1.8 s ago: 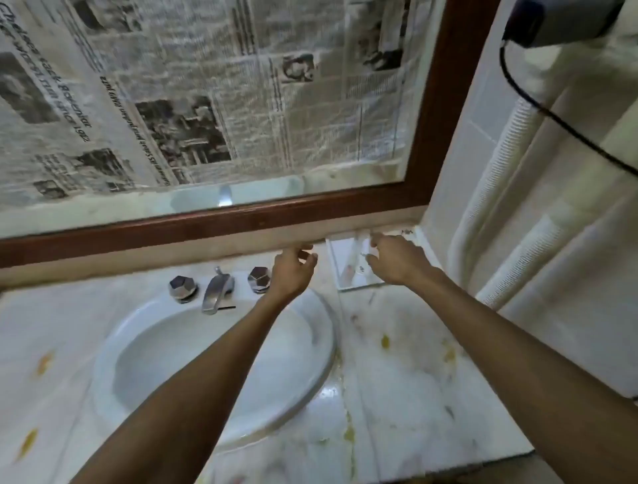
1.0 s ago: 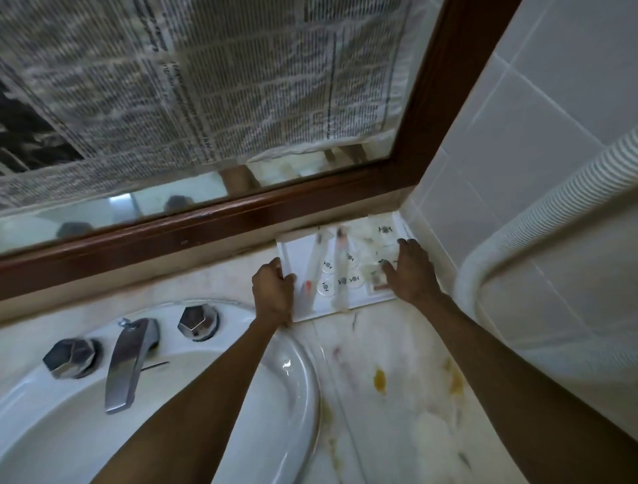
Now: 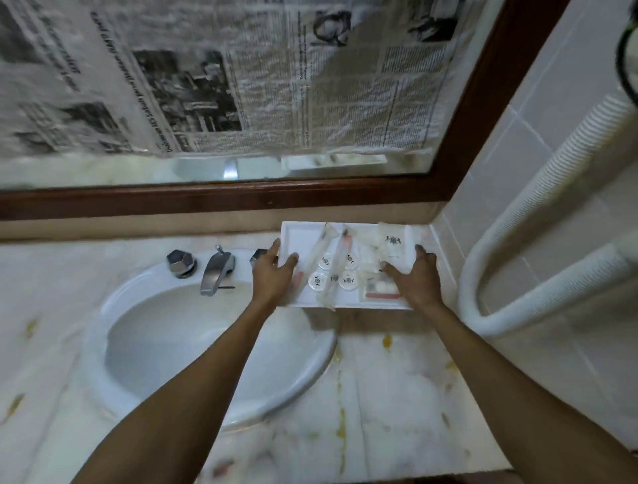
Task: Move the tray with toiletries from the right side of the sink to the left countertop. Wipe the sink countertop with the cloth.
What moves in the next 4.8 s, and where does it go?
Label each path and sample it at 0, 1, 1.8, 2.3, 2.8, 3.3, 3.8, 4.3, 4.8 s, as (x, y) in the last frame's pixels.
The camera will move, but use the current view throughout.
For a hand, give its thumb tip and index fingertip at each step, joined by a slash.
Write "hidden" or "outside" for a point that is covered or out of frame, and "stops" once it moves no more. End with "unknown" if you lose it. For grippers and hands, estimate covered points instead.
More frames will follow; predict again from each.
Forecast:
white tray with toiletries: (347, 265) outside outside outside outside outside outside outside outside
left hand: (295, 255)/(288, 241) outside outside outside outside outside outside outside outside
right hand: (381, 263)/(414, 248) outside/(23, 313) outside outside outside outside outside outside outside

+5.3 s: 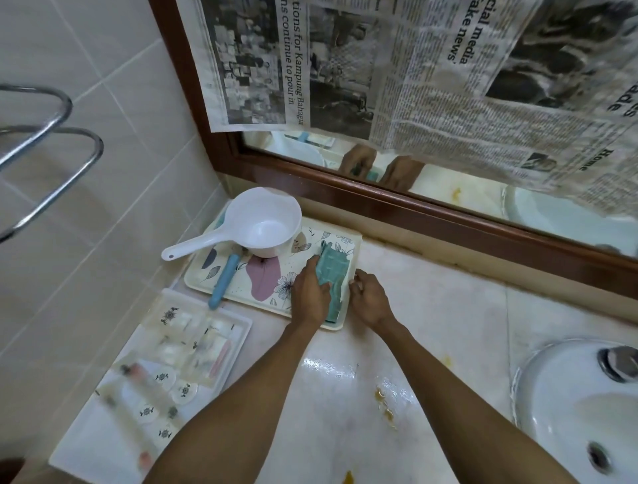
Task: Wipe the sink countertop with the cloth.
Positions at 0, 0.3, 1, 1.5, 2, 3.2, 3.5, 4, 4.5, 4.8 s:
green cloth: (332, 279) (335, 280) (396, 285) (408, 285) (441, 300) (473, 384) (456, 341) (475, 348) (435, 360) (370, 378)
left hand: (327, 285)/(317, 258) (324, 275)/(330, 242) (428, 290)/(418, 265) (435, 281)/(424, 259) (465, 301)/(462, 276) (500, 407)/(509, 380) (485, 347)/(482, 319) (501, 362)/(507, 339) (456, 366)/(468, 347) (397, 377)/(400, 349)
right hand: (353, 282)/(348, 280) (360, 286)/(362, 276) (465, 304)/(473, 287) (469, 306)/(474, 286) (514, 322)/(516, 305) (555, 353)/(546, 334) (554, 360)/(542, 343) (558, 364)/(540, 353) (528, 385)/(530, 360) (479, 382)/(476, 355)

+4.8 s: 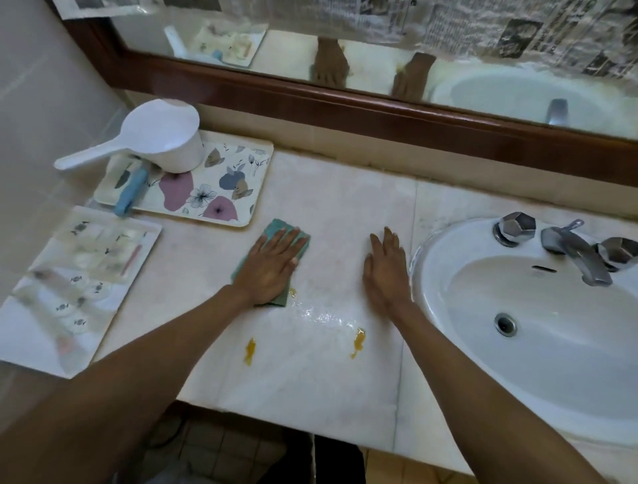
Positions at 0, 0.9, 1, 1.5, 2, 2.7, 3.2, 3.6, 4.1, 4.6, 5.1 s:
green cloth: (272, 261) (259, 274) (229, 271) (160, 361) (193, 363) (210, 334) (271, 342) (335, 384) (398, 392) (350, 375) (366, 387)
left hand: (296, 257)/(303, 236) (282, 274)/(293, 251) (251, 265)/(261, 242) (184, 358)/(192, 325) (218, 371)/(233, 340) (234, 323)/(229, 294) (296, 337)/(294, 306) (364, 390)/(371, 357) (432, 401)/(428, 365) (382, 362)/(358, 332) (395, 399)/(404, 366)
right hand: (374, 256)/(376, 236) (349, 258)/(360, 242) (340, 259)/(350, 243) (282, 277)/(294, 254) (293, 287)/(298, 264) (338, 302)/(338, 287) (434, 335)/(441, 300) (450, 350)/(451, 317) (491, 383)/(485, 367) (495, 377)/(486, 367) (515, 394)/(500, 378)

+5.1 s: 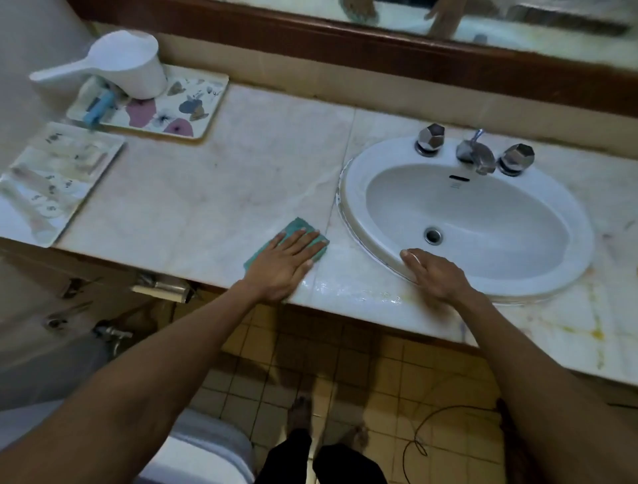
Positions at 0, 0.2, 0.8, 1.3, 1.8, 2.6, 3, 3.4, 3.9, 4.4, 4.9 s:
green cloth: (287, 251) (302, 256) (426, 324) (462, 326) (590, 343) outside outside outside (608, 299) outside outside
left hand: (310, 259)/(321, 238) (324, 247)/(317, 224) (454, 311)/(425, 288) (479, 340)/(483, 310) (625, 346)/(605, 310) outside outside outside outside outside outside
right hand: (406, 252)/(405, 253) (426, 262)/(421, 265) (497, 282)/(491, 290) (564, 298)/(551, 277) outside outside outside outside outside outside outside

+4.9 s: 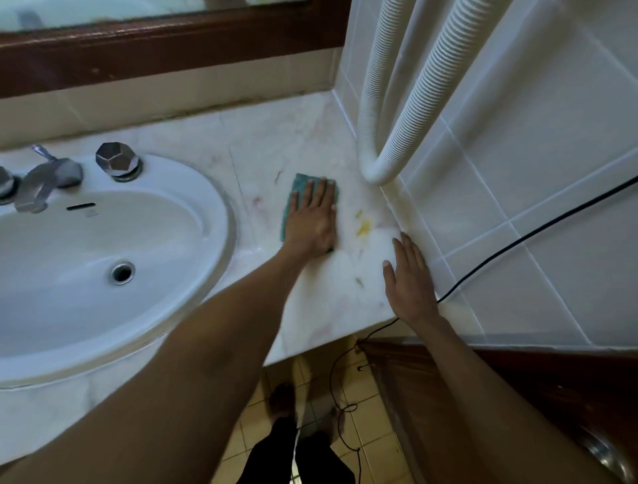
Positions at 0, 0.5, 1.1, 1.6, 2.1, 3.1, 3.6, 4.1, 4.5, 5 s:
green cloth: (310, 209) (308, 222) (336, 241) (326, 235) (272, 215) (234, 133) (263, 130) (302, 103) (304, 128) (358, 208)
left hand: (331, 206)/(328, 183) (333, 222)/(332, 196) (363, 245)/(364, 218) (347, 245)/(360, 223) (294, 219)/(297, 193) (253, 137)/(260, 119) (281, 140)/(292, 123) (323, 107)/(327, 89) (323, 136)/(331, 120) (382, 213)/(381, 192)
right hand: (388, 262)/(397, 239) (403, 285)/(409, 262) (410, 291)/(411, 279) (396, 266)/(399, 255) (337, 198)/(347, 187) (313, 158)/(328, 143) (324, 156)/(337, 143) (331, 157)/(342, 145) (346, 196)/(356, 185) (393, 268)/(400, 250)

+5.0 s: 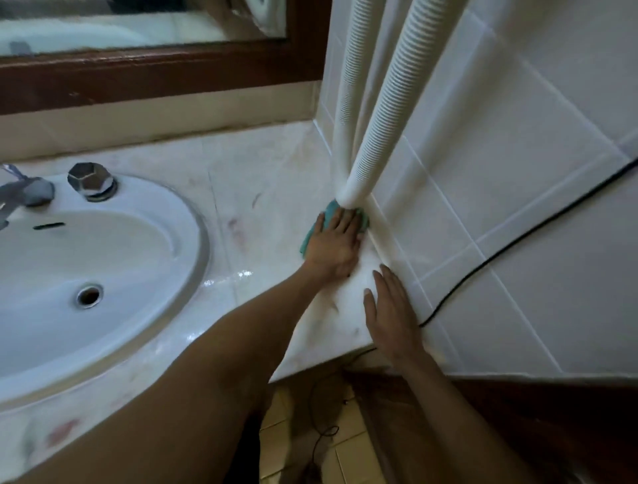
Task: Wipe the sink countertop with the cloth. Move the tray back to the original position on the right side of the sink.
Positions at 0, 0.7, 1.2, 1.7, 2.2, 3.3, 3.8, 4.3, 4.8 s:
green cloth: (335, 231) (304, 298) (212, 346) (39, 433) outside outside outside outside outside
left hand: (358, 235)/(358, 215) (330, 312)/(334, 281) (232, 365)/(238, 327) (35, 470)/(59, 415) outside outside outside outside outside
right hand: (368, 291)/(376, 273) (371, 317)/(382, 295) (305, 323)/(316, 302) (85, 355)/(111, 314) outside outside outside outside outside

